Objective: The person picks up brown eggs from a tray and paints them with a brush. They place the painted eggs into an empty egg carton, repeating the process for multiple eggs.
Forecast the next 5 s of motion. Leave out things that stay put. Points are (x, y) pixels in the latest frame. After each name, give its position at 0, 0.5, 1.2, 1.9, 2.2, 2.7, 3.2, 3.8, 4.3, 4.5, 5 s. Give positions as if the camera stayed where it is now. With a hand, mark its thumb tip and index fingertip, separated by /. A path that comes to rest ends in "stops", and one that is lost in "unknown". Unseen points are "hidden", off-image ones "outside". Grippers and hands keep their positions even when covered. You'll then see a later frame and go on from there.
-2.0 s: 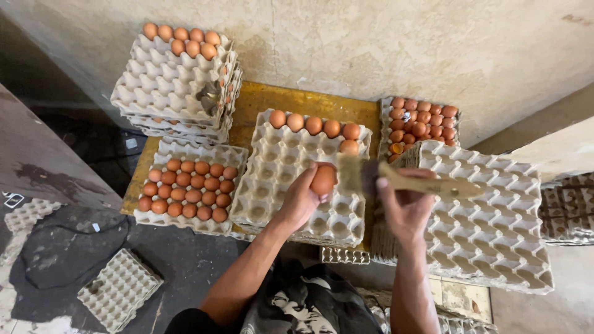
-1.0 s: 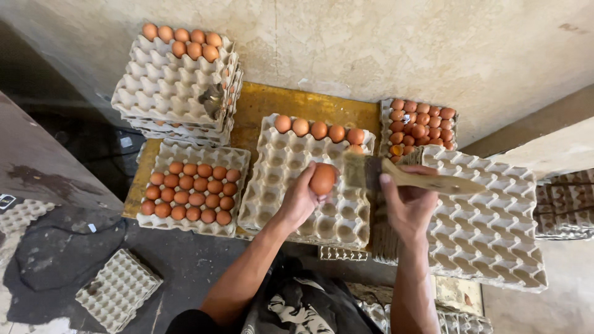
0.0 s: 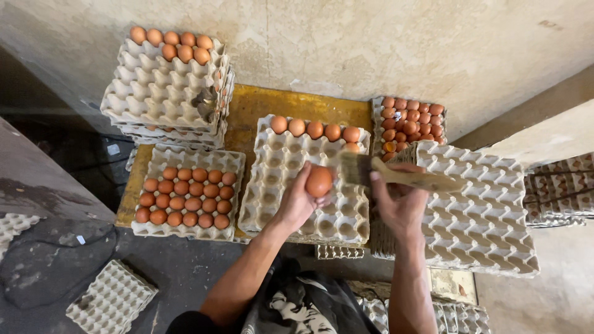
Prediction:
wooden-handled paintbrush: (394, 175) (391, 188) (398, 179) (396, 181) (386, 185) (423, 186) (435, 235) (426, 234) (420, 226) (414, 223) (403, 217)
brown egg: (319, 181) (319, 183) (315, 183) (320, 182) (322, 182) (333, 187) (339, 140) (334, 147) (333, 149) (333, 149) (329, 147)
left hand: (308, 163)/(329, 170) (315, 166)/(328, 172) (307, 163)/(326, 173) (312, 166)/(332, 168) (313, 165)/(329, 177) (334, 175)/(349, 167) (342, 147)/(349, 132) (328, 152)/(333, 151) (327, 154)/(334, 151) (328, 153)/(337, 149) (290, 160)/(292, 141)
right hand: (371, 177)/(392, 167) (365, 188)/(385, 178) (371, 180)/(389, 170) (373, 180)/(393, 171) (367, 186)/(385, 176) (396, 180)/(421, 175) (430, 233)/(438, 231) (422, 232)/(430, 229) (414, 224)/(421, 220) (409, 221)/(416, 219) (399, 217)/(404, 210)

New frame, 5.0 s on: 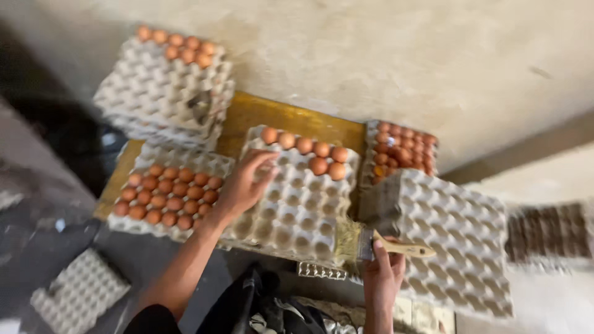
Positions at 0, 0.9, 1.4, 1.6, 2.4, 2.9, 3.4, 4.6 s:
wooden-handled paintbrush: (383, 245) (206, 157) (212, 153) (227, 151) (334, 197) (353, 222) (376, 201) (338, 215)
brown egg: (155, 171) (139, 158) (130, 150) (131, 148) (266, 189) (304, 192) (306, 199) (283, 193)
left hand: (275, 173)/(281, 154) (161, 174)/(150, 166) (144, 158)/(140, 148) (131, 140)/(157, 135) (258, 172)/(277, 183) (293, 182)/(311, 194) (293, 180)/(314, 192) (276, 190)/(296, 202)
right hand: (378, 244)/(385, 238) (204, 157)/(206, 152) (210, 154)/(215, 147) (222, 153)/(233, 142) (311, 195)/(329, 184) (327, 224)/(349, 209) (348, 198)/(367, 188) (312, 222)/(332, 206)

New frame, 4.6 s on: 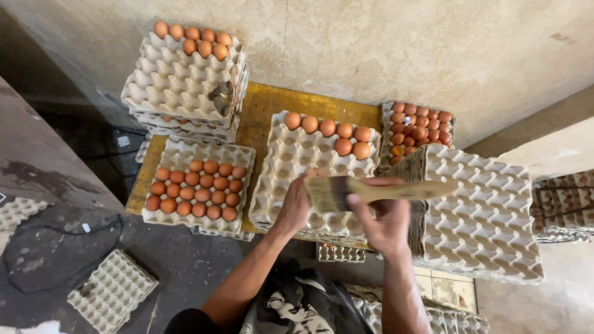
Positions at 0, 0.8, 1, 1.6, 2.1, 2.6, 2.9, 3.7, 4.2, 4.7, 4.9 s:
wooden-handled paintbrush: (373, 192) (368, 174) (381, 173) (386, 171) (364, 189) (381, 169) (368, 175) (386, 170) (441, 187) (429, 219) (426, 215)
brown egg: (316, 175) (318, 160) (312, 166) (305, 172) (313, 164) (313, 172) (310, 163) (313, 168) (323, 155) (329, 140) (329, 141)
left hand: (307, 174)/(327, 184) (307, 146)/(331, 157) (303, 150)/(323, 162) (303, 155)/(316, 164) (303, 157)/(323, 172) (308, 154)/(323, 164) (302, 154)/(321, 166) (305, 159)/(318, 156) (330, 168)/(330, 144) (330, 151)/(339, 136) (329, 151)/(337, 138)
right hand: (349, 201)/(366, 184) (345, 180)/(364, 164) (359, 174)/(379, 165) (360, 167)/(373, 154) (334, 192)/(348, 175) (358, 169)/(371, 155) (342, 177)/(354, 162) (360, 167)/(372, 154) (423, 176)/(437, 173) (423, 217)/(433, 217) (419, 213)/(427, 209)

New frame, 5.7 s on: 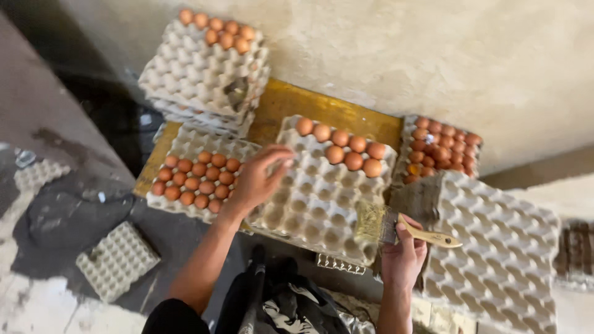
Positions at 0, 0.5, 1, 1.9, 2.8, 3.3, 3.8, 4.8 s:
wooden-handled paintbrush: (407, 230) (300, 168) (255, 147) (310, 188) (411, 211) (393, 205) (400, 190) (370, 193)
brown egg: (204, 158) (204, 158) (204, 154) (264, 162) (339, 187) (332, 187) (316, 173) (299, 175)
left hand: (289, 166)/(296, 156) (198, 170)/(195, 161) (210, 159)/(200, 154) (255, 156)/(275, 154) (329, 174)/(345, 176) (325, 168)/(338, 185) (306, 157)/(328, 168) (293, 154)/(312, 168)
right hand: (402, 227)/(402, 217) (296, 166)/(296, 158) (252, 148)/(254, 141) (280, 191)/(304, 176) (379, 200)/(407, 196) (362, 197)/(388, 190) (375, 181)/(395, 176) (343, 183)/(369, 178)

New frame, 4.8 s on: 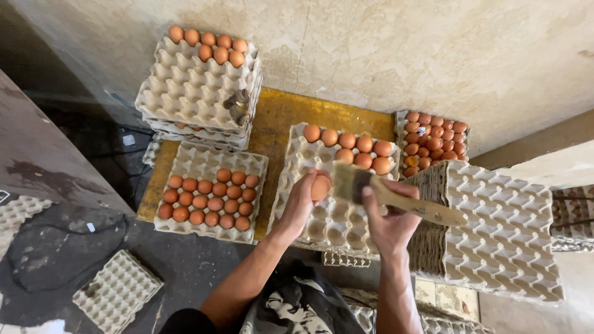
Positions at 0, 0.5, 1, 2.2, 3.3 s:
wooden-handled paintbrush: (392, 197) (367, 204) (395, 197) (392, 201) (416, 232)
brown egg: (319, 187) (314, 186) (311, 191) (323, 192) (318, 150)
left hand: (312, 168)/(332, 179) (310, 173)/(328, 178) (293, 168)/(317, 181) (309, 169)/(327, 183) (323, 162)/(325, 139)
right hand: (364, 190)/(387, 182) (335, 204)/(358, 193) (365, 191)/(386, 182) (363, 193)/(384, 186) (412, 227)/(414, 226)

